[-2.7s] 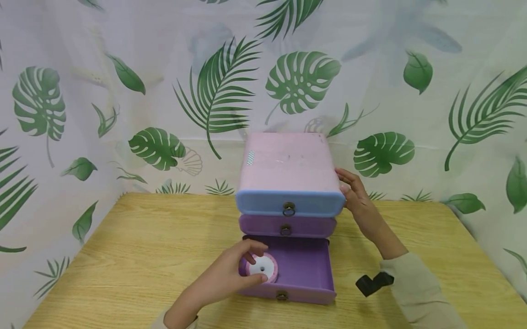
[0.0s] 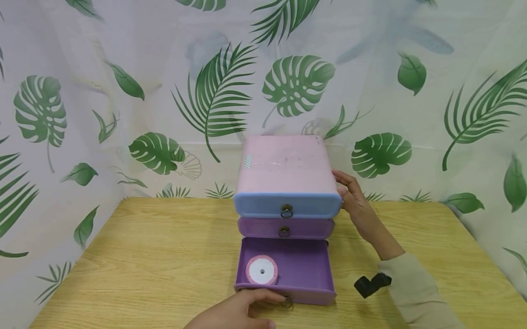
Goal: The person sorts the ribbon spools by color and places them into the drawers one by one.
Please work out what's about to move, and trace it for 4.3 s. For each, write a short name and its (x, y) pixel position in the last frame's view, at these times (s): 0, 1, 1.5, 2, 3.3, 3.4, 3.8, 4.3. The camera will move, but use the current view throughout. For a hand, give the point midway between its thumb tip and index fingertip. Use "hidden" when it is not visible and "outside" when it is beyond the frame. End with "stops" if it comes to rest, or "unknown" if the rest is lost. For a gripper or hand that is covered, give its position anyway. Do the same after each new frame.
purple drawer with ring pull: (286, 274) (286, 274) (285, 271) (286, 266) (286, 252) (286, 251) (286, 248) (286, 247)
pink ribbon spool: (262, 271) (262, 271) (262, 264) (264, 256) hidden hidden hidden hidden
left hand: (287, 299) (298, 297) (296, 289) (298, 277) (297, 253) (297, 252) (296, 248) (296, 247)

